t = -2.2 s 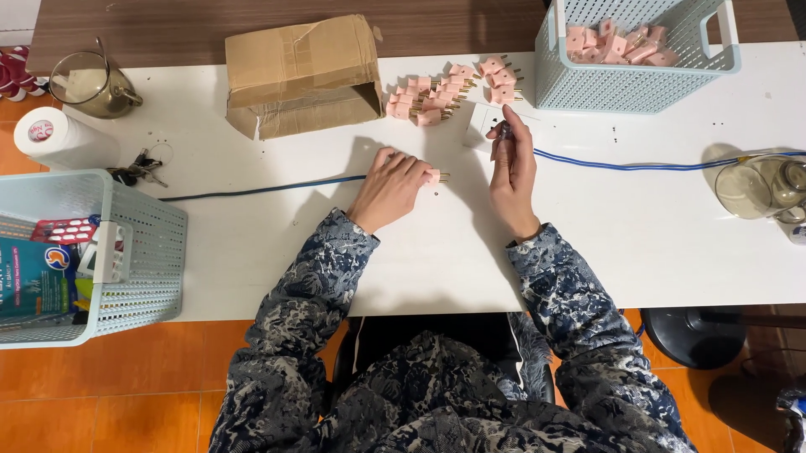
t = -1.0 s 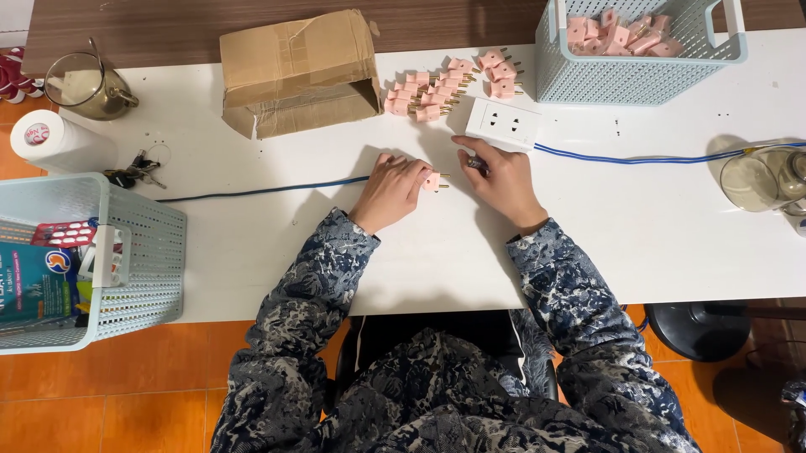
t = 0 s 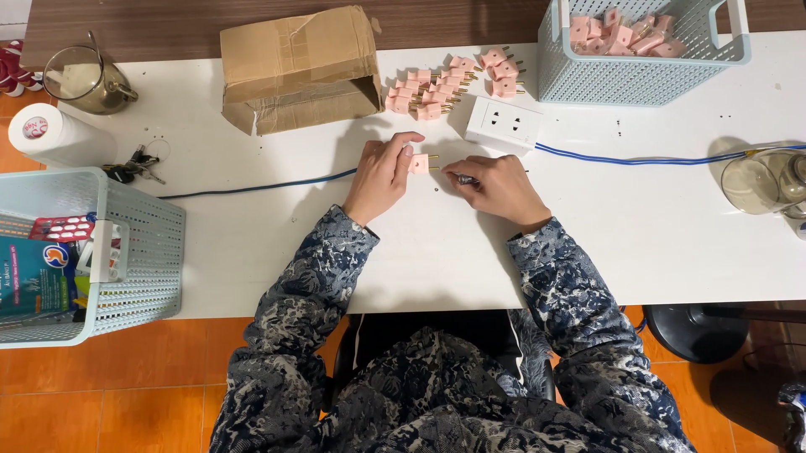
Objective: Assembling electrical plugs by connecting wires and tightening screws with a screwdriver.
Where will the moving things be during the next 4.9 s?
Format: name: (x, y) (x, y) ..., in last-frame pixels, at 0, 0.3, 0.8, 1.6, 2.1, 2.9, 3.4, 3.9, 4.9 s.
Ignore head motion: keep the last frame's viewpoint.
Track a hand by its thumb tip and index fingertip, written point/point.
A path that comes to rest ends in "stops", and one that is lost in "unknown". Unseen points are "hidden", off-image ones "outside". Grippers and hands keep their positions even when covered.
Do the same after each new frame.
clear-handled tester screwdriver: (469, 180) (468, 182) (466, 193) (456, 190) (456, 198) (460, 193) (477, 173) (476, 163) (453, 161)
pink plug body with brass pins: (421, 164) (418, 162) (414, 157) (429, 181) (432, 197) stops
pink plug cover: (419, 164) (417, 162) (412, 157) (429, 180) (432, 196) (432, 194) (454, 170) (456, 177) hidden
left hand: (410, 151)/(421, 140) (407, 148)/(418, 137) (398, 142)/(412, 133) (423, 164)/(436, 151) (439, 211)/(437, 177) (431, 214)/(433, 166) (432, 209)/(431, 177) (440, 201)/(436, 187) (437, 199)/(432, 188)
right hand: (452, 177)/(448, 175) (452, 182)/(450, 179) (452, 190)/(439, 192) (428, 197)/(430, 173) (436, 210)/(438, 191) (436, 207)/(435, 187) (448, 184)/(446, 161) (477, 170)/(463, 162) (457, 165)/(446, 140)

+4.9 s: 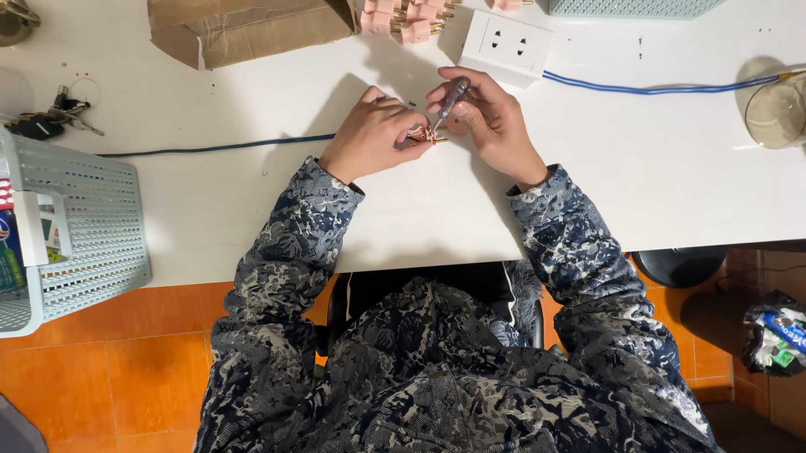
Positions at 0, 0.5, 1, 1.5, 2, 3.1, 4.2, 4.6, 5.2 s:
clear-handled tester screwdriver: (450, 101) (445, 108) (445, 109) (444, 107) (443, 111) (478, 69) (490, 79) (456, 102) (449, 106)
left hand: (430, 144)/(424, 131) (433, 146)/(425, 130) (434, 141)/(423, 133) (436, 145)/(409, 137) (436, 145)/(413, 137) (387, 114)/(383, 106) (428, 148)/(420, 134) stops
right hand: (455, 106)/(442, 72) (451, 110)/(438, 73) (438, 120)/(437, 94) (442, 115)/(434, 85) (439, 122)/(436, 90) (461, 104)/(481, 45) (474, 94)/(480, 65) (461, 106)/(454, 80) (454, 109)/(440, 82)

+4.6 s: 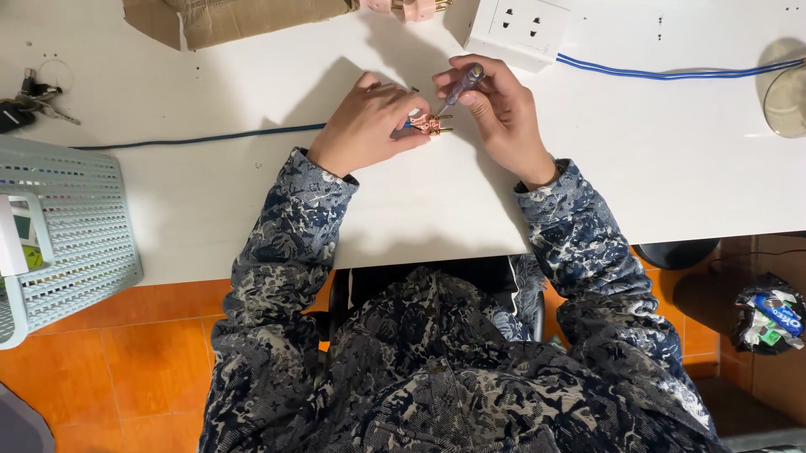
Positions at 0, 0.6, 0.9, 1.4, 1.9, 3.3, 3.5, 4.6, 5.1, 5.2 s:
clear-handled tester screwdriver: (458, 89) (451, 94) (437, 99) (444, 95) stops
right hand: (463, 94)/(456, 65) (456, 97)/(441, 67) (433, 106)/(426, 71) (442, 104)/(440, 73) (445, 98)/(443, 66) (438, 104)/(444, 70) (441, 105)/(441, 69) (445, 105)/(440, 72) (436, 106)/(438, 78) (442, 101)/(441, 72)

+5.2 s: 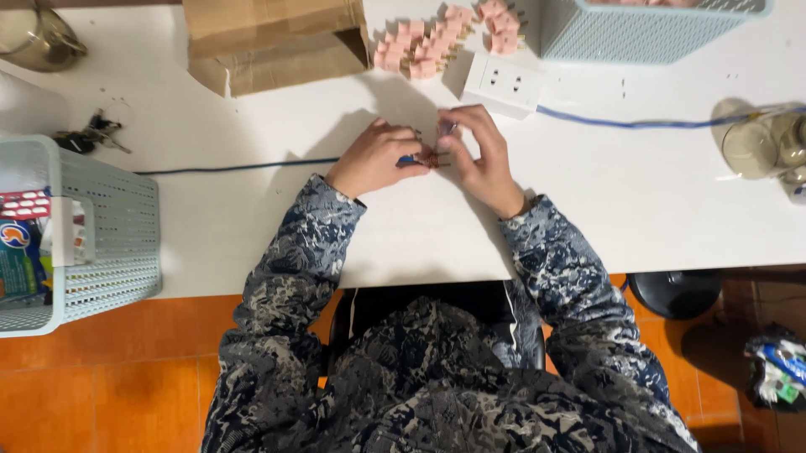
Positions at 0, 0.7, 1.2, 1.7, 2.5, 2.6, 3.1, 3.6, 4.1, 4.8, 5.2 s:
clear-handled tester screwdriver: (446, 130) (449, 128) (444, 136) (447, 136) (451, 142) (452, 143) (452, 146) (463, 151) (456, 153) (459, 151) hidden
dark blue electrical cable: (239, 167) (239, 166) (240, 166) (243, 167) (294, 174) (303, 169) (302, 171) (282, 170) (246, 176) (268, 170) (250, 171)
left hand: (433, 175)/(419, 162) (427, 170)/(427, 156) (425, 170)/(427, 157) (433, 174)/(421, 160) (420, 172)/(414, 157) (418, 168)/(415, 153) (414, 168)/(406, 155) (432, 172)/(420, 155) (424, 179)/(414, 165) stops
right hand: (442, 136)/(441, 111) (448, 129)/(448, 104) (440, 139)/(439, 117) (434, 147)/(438, 117) (443, 153)/(438, 128) (446, 153)/(438, 127) (451, 156)/(438, 132) (447, 154)/(442, 130) (446, 152)/(436, 130) (442, 152)/(438, 126) (440, 159)/(433, 135)

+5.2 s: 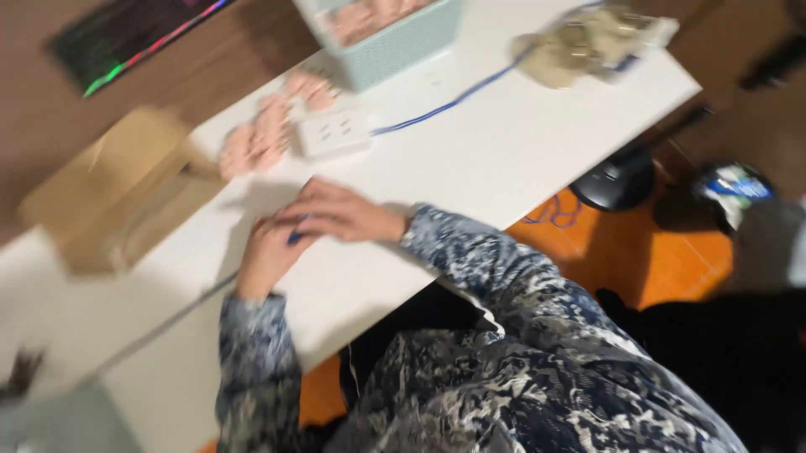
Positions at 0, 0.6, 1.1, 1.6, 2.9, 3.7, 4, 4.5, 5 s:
clear-handled tester screwdriver: hidden hidden hidden hidden (317, 167) (326, 202) stops
dark blue electrical cable: (164, 325) (155, 330) (154, 333) (155, 336) (173, 325) (147, 325) (154, 331) stops
right hand: (300, 225)/(280, 212) (300, 231)/(283, 220) (302, 227)/(280, 216) (300, 230)/(283, 220) (321, 185)/(296, 160) (316, 219)/(324, 208) (315, 225)/(320, 213) stops

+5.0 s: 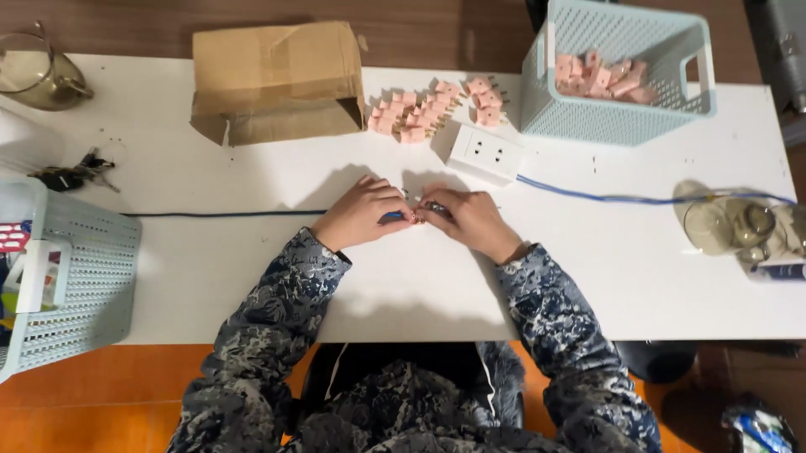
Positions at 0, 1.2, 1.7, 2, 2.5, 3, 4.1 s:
left hand: (411, 224)/(407, 218) (411, 220)/(407, 213) (410, 217)/(411, 202) stops

